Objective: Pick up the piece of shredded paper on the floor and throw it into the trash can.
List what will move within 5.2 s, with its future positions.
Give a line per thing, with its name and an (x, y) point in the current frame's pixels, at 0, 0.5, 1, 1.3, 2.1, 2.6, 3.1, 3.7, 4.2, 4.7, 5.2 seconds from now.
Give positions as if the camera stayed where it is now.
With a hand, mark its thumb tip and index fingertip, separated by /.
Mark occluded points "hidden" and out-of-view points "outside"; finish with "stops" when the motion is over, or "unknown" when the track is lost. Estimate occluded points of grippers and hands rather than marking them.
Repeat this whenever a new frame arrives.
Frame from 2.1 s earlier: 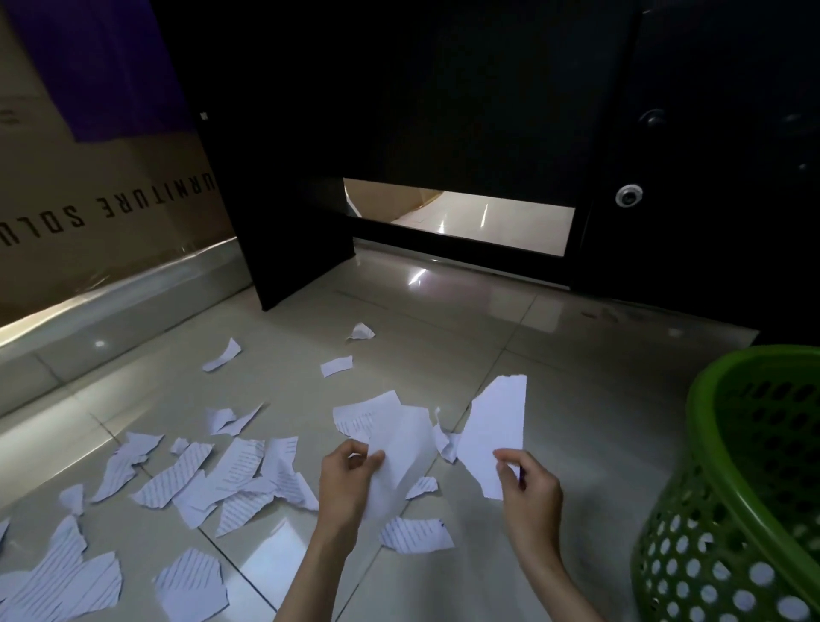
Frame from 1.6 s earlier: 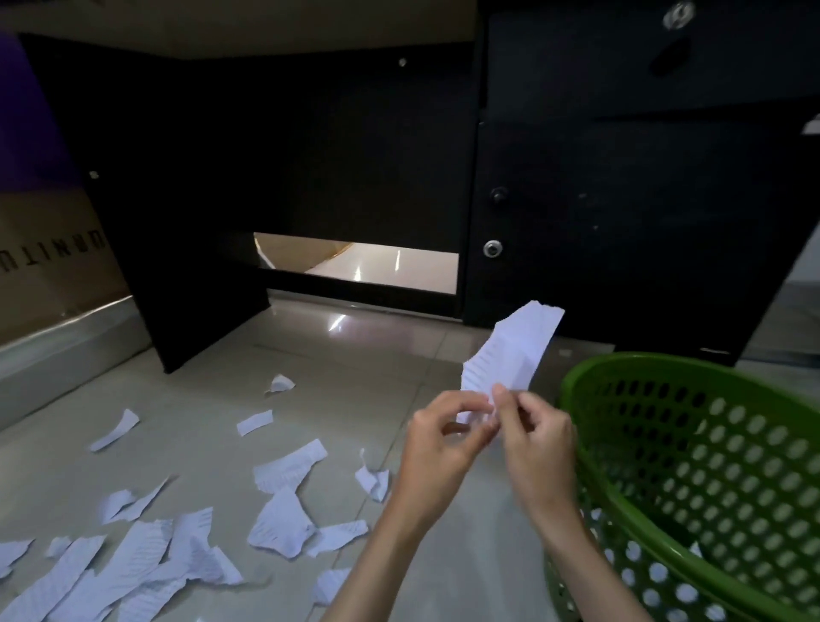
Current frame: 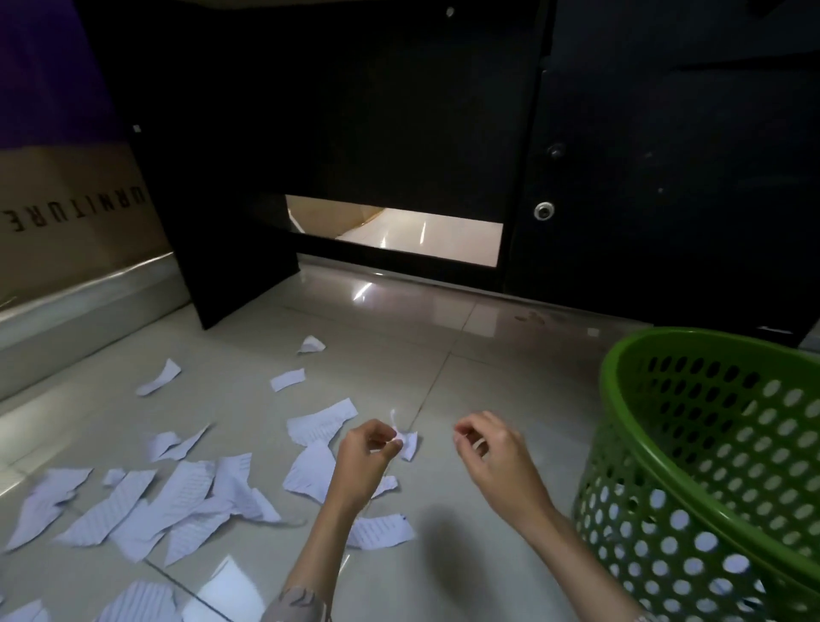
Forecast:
short lined paper scrap: (381, 531) (381, 531) (375, 511) (368, 513) (309, 448) (310, 445) (309, 433) (463, 357) (728, 373) hidden hidden
white paper strip: (386, 485) (386, 485) (386, 485) (349, 480) (362, 429) (360, 430) (368, 414) (570, 285) (807, 359) hidden hidden
small crumpled paper scrap: (406, 442) (406, 442) (406, 442) (406, 442) (387, 429) (387, 455) (397, 454) (570, 370) (804, 438) hidden hidden
wide white paper scrap: (310, 472) (310, 472) (310, 472) (310, 472) (310, 472) (331, 491) (343, 469) (505, 383) (709, 383) hidden hidden
left hand: (397, 440)/(399, 441) (367, 524)/(364, 509) (368, 541)/(362, 509) (366, 534)/(368, 518) (319, 491)/(306, 492) (315, 486)/(298, 457) (327, 470)/(328, 455) (458, 381)/(475, 393) (687, 372)/(682, 367) (564, 359)/(554, 348) (268, 355)/(268, 361)
right hand: (459, 430)/(454, 436) (402, 482)/(402, 482) (372, 470)/(368, 462) (372, 485)/(369, 480) (394, 453)/(395, 451) (395, 461)/(397, 455) (393, 449)/(409, 449) (560, 334)/(568, 358) (789, 396)/(815, 426) (731, 390)/(732, 387) (412, 373)/(408, 383)

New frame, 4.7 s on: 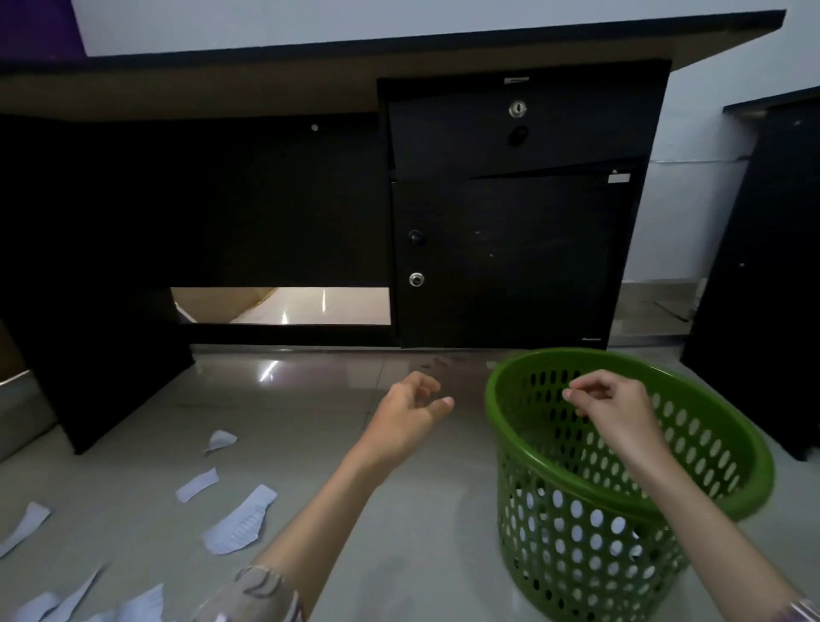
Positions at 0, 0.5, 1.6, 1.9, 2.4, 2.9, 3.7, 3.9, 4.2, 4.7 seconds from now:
left hand: (450, 393)/(443, 386) (183, 454)/(183, 460) outside outside outside outside outside outside outside outside
right hand: (562, 388)/(563, 386) (330, 435)/(327, 444) outside outside outside outside outside outside outside outside

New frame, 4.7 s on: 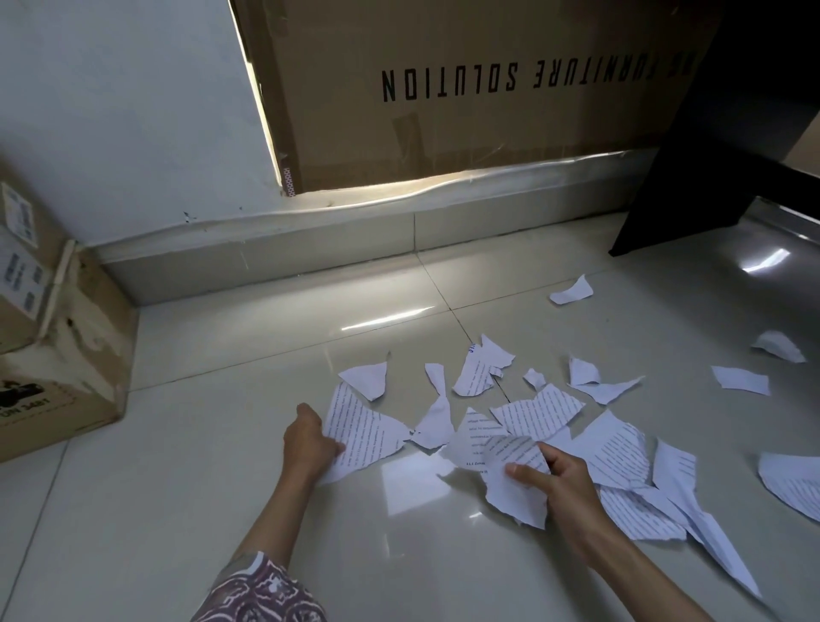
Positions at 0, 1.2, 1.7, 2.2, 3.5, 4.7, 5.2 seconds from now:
broad half-lined paper scrap: (515, 478) outside hidden hidden hidden hidden hidden
torn paper scrap with writing: (471, 439) outside hidden hidden hidden hidden hidden
large triangular lined paper scrap: (357, 433) outside hidden hidden hidden hidden hidden
triangular lined paper scrap: (387, 433) outside hidden hidden hidden hidden hidden
small triangular white paper scrap: (366, 380) (366, 380) (366, 380) (366, 380) (366, 380) (369, 377) (425, 406)
left hand: (338, 441)/(319, 429) (796, 385)/outside unknown
right hand: (503, 464)/(505, 451) outside unknown

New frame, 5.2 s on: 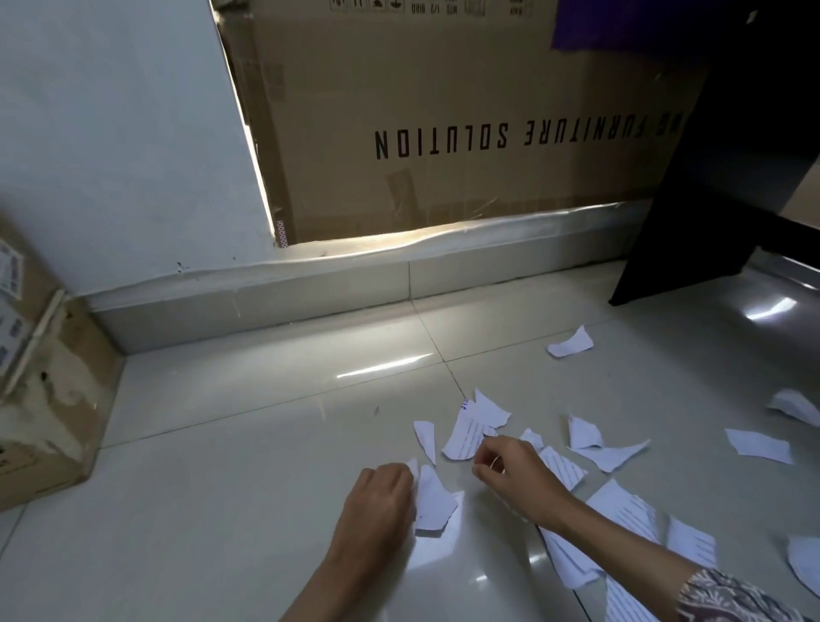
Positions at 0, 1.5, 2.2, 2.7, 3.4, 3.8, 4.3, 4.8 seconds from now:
small triangular white paper scrap: (411, 472) (341, 429) (339, 430) (377, 435) outside hidden hidden hidden
angular white paper scrap: (433, 503) (357, 445) (355, 446) (391, 456) outside hidden hidden hidden
jagged lined paper scrap: (474, 425) (462, 441) (460, 430) (475, 464) outside hidden hidden hidden
left hand: (395, 500)/(405, 504) (333, 438)/(340, 444) (331, 439)/(339, 440) (367, 442)/(375, 444) (780, 394)/outside unknown
right hand: (474, 461)/(477, 470) (473, 425)/(464, 426) (473, 453)/(463, 450) (505, 464)/(525, 475) outside unknown

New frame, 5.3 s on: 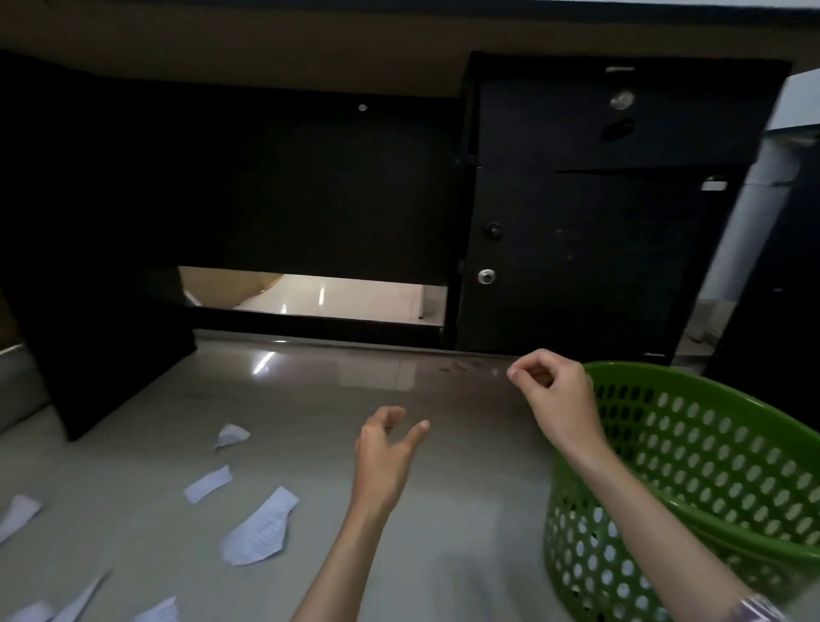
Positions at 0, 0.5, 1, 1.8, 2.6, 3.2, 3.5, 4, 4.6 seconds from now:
oblong paper scrap written on one side: outside outside outside outside outside outside outside outside (9, 602)
left hand: (424, 421)/(410, 413) (137, 579)/(116, 573) outside outside outside outside outside outside outside
right hand: (509, 369)/(506, 375) (259, 510)/(259, 517) outside outside outside outside outside outside (33, 564)/(22, 548)

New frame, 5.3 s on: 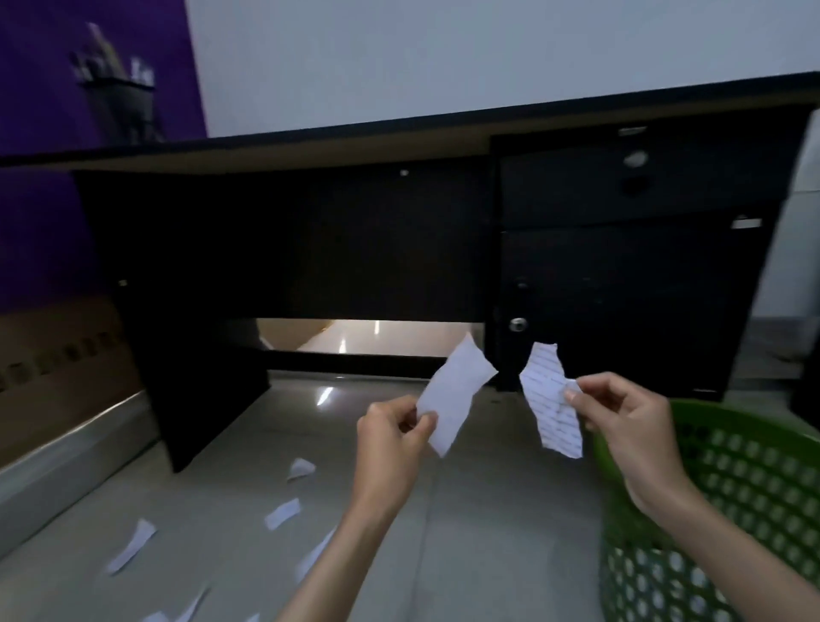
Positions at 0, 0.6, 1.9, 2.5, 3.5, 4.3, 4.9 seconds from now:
long lined paper scrap: (455, 391) (709, 496) hidden hidden hidden hidden hidden
oblong paper scrap written on one side: (551, 400) (751, 501) hidden hidden hidden hidden hidden
left hand: (434, 412)/(418, 436) (668, 461)/(649, 444) outside outside outside outside outside
right hand: (563, 390)/(563, 391) (747, 465)/(755, 473) (299, 542)/(292, 542) outside/(263, 616) outside/(250, 610) outside outside

